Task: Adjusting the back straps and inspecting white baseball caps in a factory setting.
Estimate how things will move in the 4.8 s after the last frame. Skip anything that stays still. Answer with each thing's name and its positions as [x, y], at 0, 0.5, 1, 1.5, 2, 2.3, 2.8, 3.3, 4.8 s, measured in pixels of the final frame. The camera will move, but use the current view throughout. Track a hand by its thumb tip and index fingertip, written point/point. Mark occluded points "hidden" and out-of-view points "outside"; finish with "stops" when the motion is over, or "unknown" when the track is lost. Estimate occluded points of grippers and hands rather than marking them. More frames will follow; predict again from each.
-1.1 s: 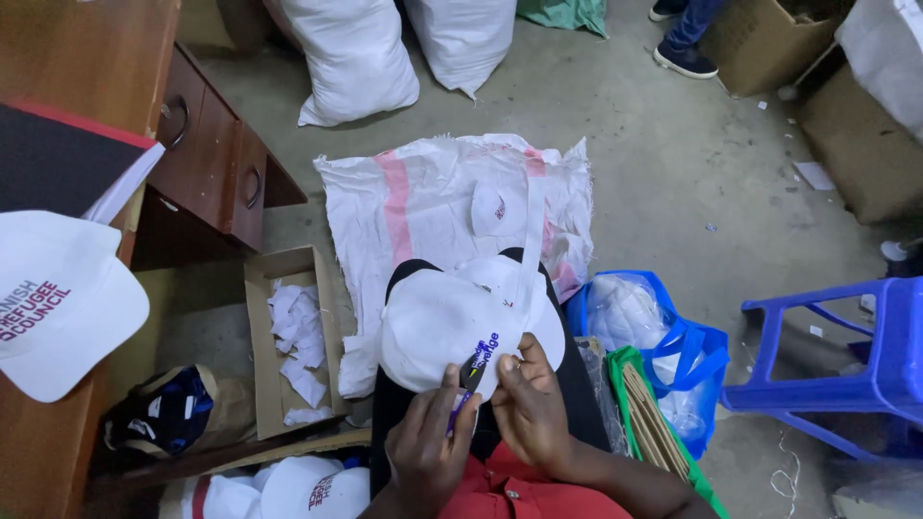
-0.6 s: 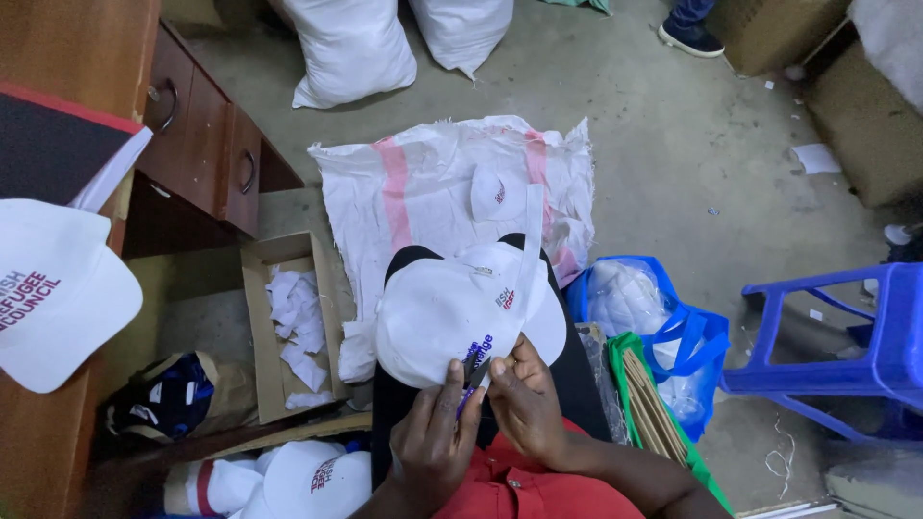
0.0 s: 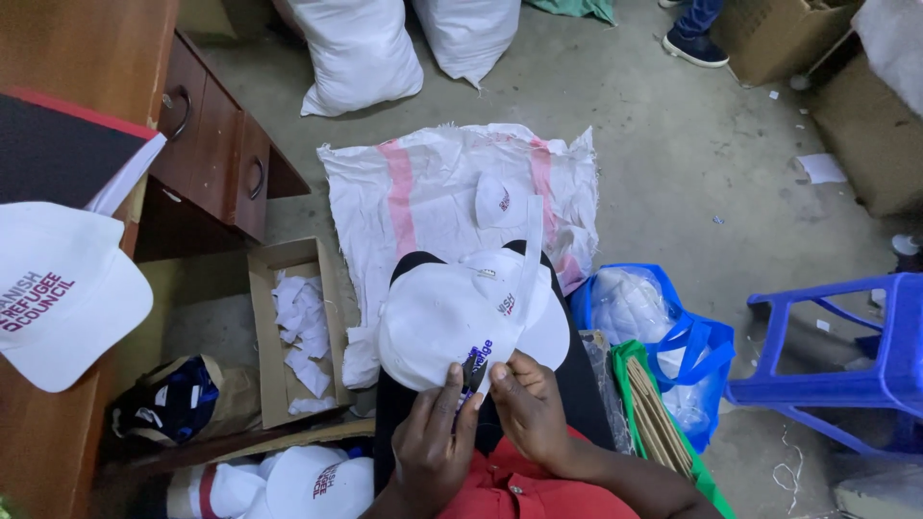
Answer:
purple thread snips: [469, 385] [466, 380] [470, 374] [462, 377] [466, 378] [471, 382] [471, 377] [427, 379] outside
left hand: [473, 397]/[453, 367] [474, 390]/[453, 363] [473, 389]/[453, 363] [469, 384]/[445, 362] [473, 384]/[450, 362] [475, 392]/[454, 365] [474, 391]/[453, 362] [435, 386]/[428, 346] [58, 440]/[29, 444]
right hand: [497, 370]/[473, 353] [497, 371]/[473, 355] [500, 369]/[474, 352] [496, 372]/[475, 373] [501, 369]/[475, 360] [507, 365]/[483, 359] [503, 371]/[478, 357] [505, 364]/[485, 358] [499, 365]/[500, 320]

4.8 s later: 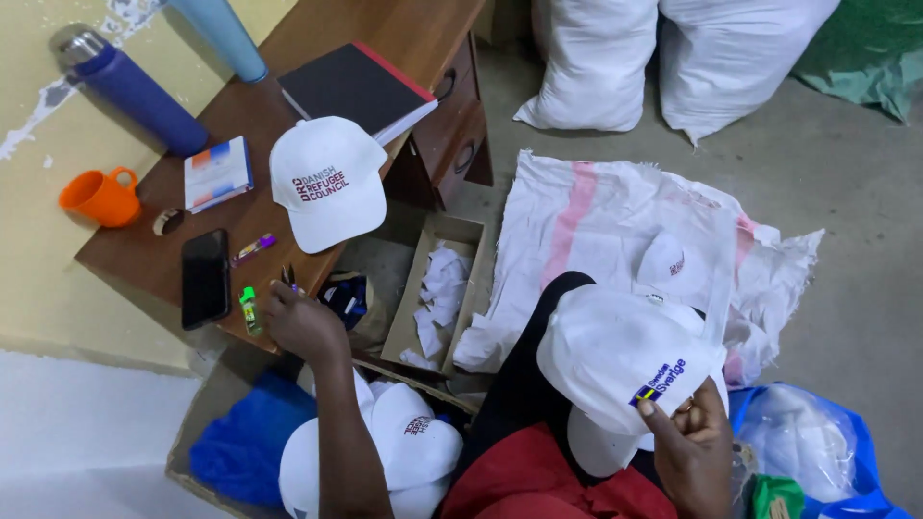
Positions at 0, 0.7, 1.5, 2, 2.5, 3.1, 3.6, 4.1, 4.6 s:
white cap with Swedish flag logo: [629, 360] [614, 351] [596, 339] [589, 333] [591, 334] [587, 335] [606, 353] [604, 376] [554, 401]
green lighter: [249, 310] [230, 280] [590, 381] [590, 371] [590, 367] [596, 380] [473, 297] [290, 282] [320, 292]
left hand: [294, 293]/[281, 287] [238, 314]/[237, 322] [575, 362]/[587, 390] [572, 353]/[581, 388] [570, 347]/[579, 382] [581, 356]/[582, 379] [465, 307]/[472, 301] [296, 292]/[289, 275] [555, 371]/[563, 330]
right hand: [649, 411]/[665, 370] [619, 411]/[654, 358] [604, 402]/[609, 369] [594, 402]/[595, 366] [593, 401]/[602, 362] [590, 400]/[604, 359] [650, 377]/[633, 377] [665, 373]/[652, 362] [575, 423]/[572, 369]

